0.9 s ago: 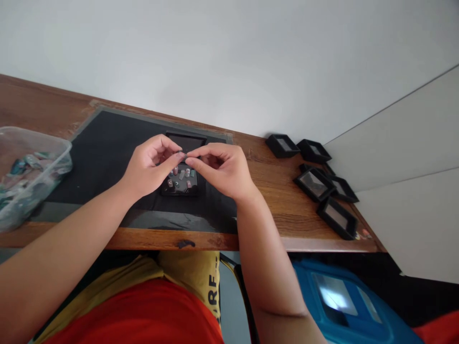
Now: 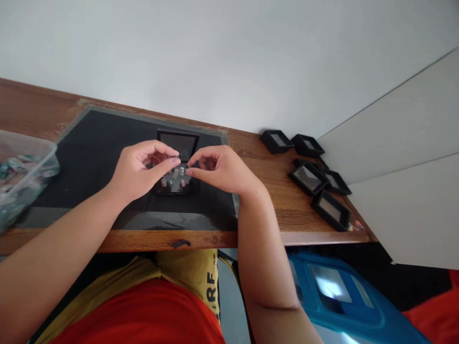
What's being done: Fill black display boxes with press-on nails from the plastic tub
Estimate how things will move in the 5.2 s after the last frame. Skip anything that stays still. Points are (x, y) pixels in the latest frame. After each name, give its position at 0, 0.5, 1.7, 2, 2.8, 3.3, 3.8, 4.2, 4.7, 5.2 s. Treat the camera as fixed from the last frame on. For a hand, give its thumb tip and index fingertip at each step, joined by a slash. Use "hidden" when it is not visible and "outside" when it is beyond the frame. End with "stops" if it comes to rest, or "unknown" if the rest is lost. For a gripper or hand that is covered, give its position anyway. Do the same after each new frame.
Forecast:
pink glittery press-on nail: hidden hidden (184, 164) (182, 155) (174, 150) (171, 150) (170, 161) hidden hidden hidden
left hand: (179, 160)/(175, 156) (176, 155)/(172, 152) (171, 151)/(166, 155) (173, 159)/(172, 155) (179, 152)/(173, 161) (172, 149)/(161, 157) (177, 158)/(163, 166) (181, 158)/(165, 169) (182, 160)/(169, 173) (146, 145)/(147, 145)
right hand: (185, 172)/(189, 170) (182, 182)/(181, 180) (182, 163)/(183, 169) (181, 152)/(181, 159) (173, 151)/(172, 157) (173, 157)/(173, 146) (168, 174)/(174, 168) (167, 176)/(177, 162) (167, 182)/(176, 162) (175, 191)/(178, 182)

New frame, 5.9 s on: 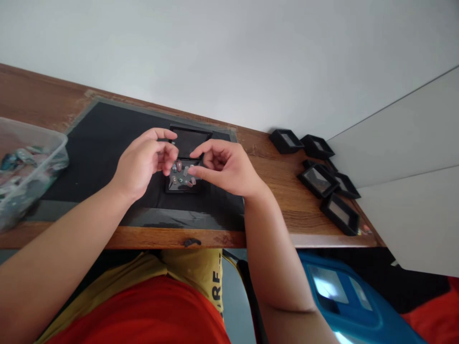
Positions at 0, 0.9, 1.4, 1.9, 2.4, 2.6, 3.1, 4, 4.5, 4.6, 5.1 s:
left hand: (168, 149)/(173, 138) (190, 156)/(198, 138) (196, 153)/(198, 147) (192, 147)/(189, 148) (191, 146)/(184, 147) (191, 149)/(186, 152) (185, 155)/(181, 155) (187, 155)/(183, 161) (184, 155)/(176, 161) (183, 154)/(177, 159) (185, 154)/(180, 157)
right hand: (187, 172)/(192, 159) (183, 161)/(177, 159) (192, 153)/(192, 155) (179, 165)/(190, 163) (183, 156)/(192, 157) (186, 151)/(192, 151) (182, 160)/(185, 148) (181, 156)/(185, 156) (182, 154)/(183, 147) (181, 157)/(180, 139) (186, 157)/(182, 142)

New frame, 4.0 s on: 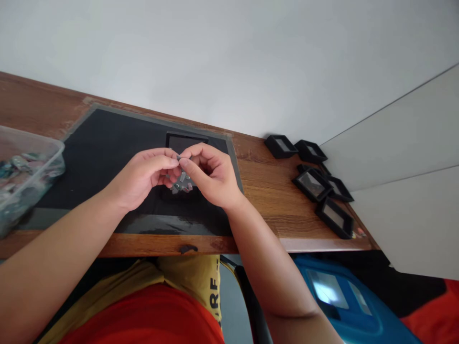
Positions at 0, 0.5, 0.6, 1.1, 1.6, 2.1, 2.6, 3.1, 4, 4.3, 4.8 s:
teal press-on nail: (179, 157) (178, 155) (177, 154) (180, 157) (193, 186) (194, 187) (194, 187) hidden hidden hidden hidden
left hand: (182, 161)/(178, 167) (180, 161)/(172, 167) (178, 160)/(172, 165) (180, 161)/(176, 163) (169, 147)/(171, 150) (168, 146)/(171, 150) (161, 148)/(157, 148) (157, 147)/(148, 151) (158, 149)/(154, 149) stops
right hand: (176, 162)/(180, 162) (177, 160)/(178, 154) (176, 163)/(175, 146) (181, 163)/(177, 148) (195, 191)/(191, 184) (196, 194)/(192, 184) (201, 149)/(205, 150) (188, 191)/(183, 188) (184, 192)/(177, 187) (185, 191)/(180, 187) (183, 194)/(184, 192)

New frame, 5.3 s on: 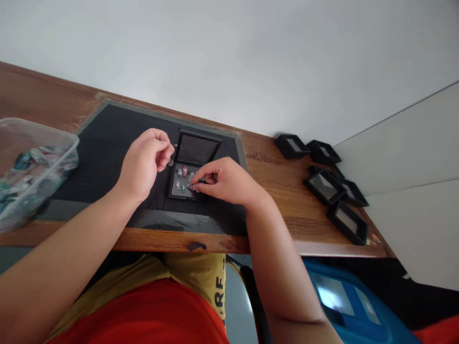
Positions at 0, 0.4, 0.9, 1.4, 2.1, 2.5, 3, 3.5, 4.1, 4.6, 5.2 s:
small grayish press-on nail: hidden hidden hidden (198, 161) (197, 158) (200, 163) (196, 169) (187, 193) (189, 188) hidden hidden
left hand: (168, 148)/(166, 145) (168, 148)/(166, 145) (172, 150)/(166, 146) (199, 164)/(195, 158) (200, 156)/(196, 160) (204, 161)/(202, 165) (180, 137)/(187, 143) (183, 150)/(183, 148) (177, 147)/(170, 139) (186, 182)/(182, 134) (180, 191)/(174, 133)
right hand: (196, 186)/(193, 187) (194, 188)/(190, 191) (198, 188)/(193, 192) (199, 160)/(199, 163) (198, 164)/(199, 159) (197, 171)/(196, 161) (194, 172)/(194, 172) (190, 193)/(189, 195) (206, 153)/(210, 160) (224, 133)/(234, 146) (222, 137)/(229, 141)

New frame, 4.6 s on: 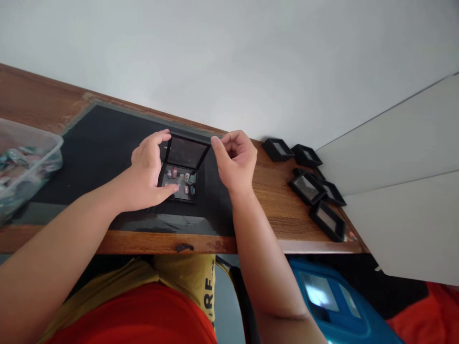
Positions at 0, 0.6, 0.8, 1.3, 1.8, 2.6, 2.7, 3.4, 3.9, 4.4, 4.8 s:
black hinged display box: (182, 172) (182, 172) (182, 172) (182, 172) (183, 171) (177, 184) (176, 185) (175, 193) stops
left hand: (175, 182)/(171, 135) (169, 191)/(164, 134) (170, 190)/(166, 135) (177, 189)/(170, 136) (178, 183)/(172, 138) (171, 150)/(173, 155) (168, 144)/(173, 153) (173, 152)/(175, 161) (169, 151)/(172, 163) stops
right hand: (212, 135)/(222, 148) (209, 139)/(217, 142) (208, 140)/(216, 137) (200, 149)/(201, 140) (201, 148)/(202, 136) (197, 158)/(201, 159) (196, 159)/(202, 160) (187, 201)/(200, 195) (184, 212)/(188, 182) (177, 217)/(172, 173) (178, 216)/(173, 173)

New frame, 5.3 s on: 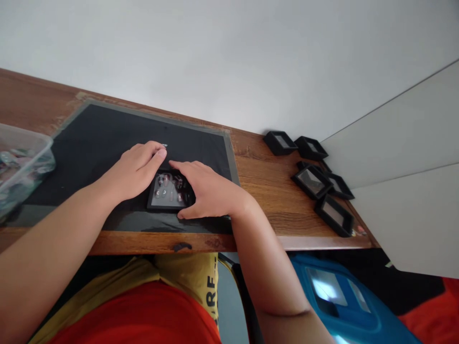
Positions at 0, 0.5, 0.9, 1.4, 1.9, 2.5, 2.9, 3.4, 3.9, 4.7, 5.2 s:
black hinged display box: (169, 191) (173, 163) (171, 163) (170, 160) (171, 155) (170, 155) (171, 155) (170, 156) (169, 156) (172, 155) (173, 154)
left hand: (165, 149)/(166, 154) (170, 146)/(170, 154) (171, 149)/(168, 149) (171, 147)/(168, 145) (168, 147)/(165, 142) (169, 140)/(165, 142) (169, 141)/(167, 142) (165, 141)/(161, 144) (162, 142)/(158, 145) (161, 147)/(161, 147) (170, 150)/(155, 135)
right hand: (179, 212)/(165, 164) (186, 183)/(172, 124) (186, 183)/(167, 123) (187, 180)/(177, 114) (188, 176)/(183, 112) (188, 176)/(181, 115) (187, 176)/(180, 116) (186, 177)/(181, 115) (187, 177)/(181, 116) (189, 176)/(185, 114) (188, 176)/(187, 117)

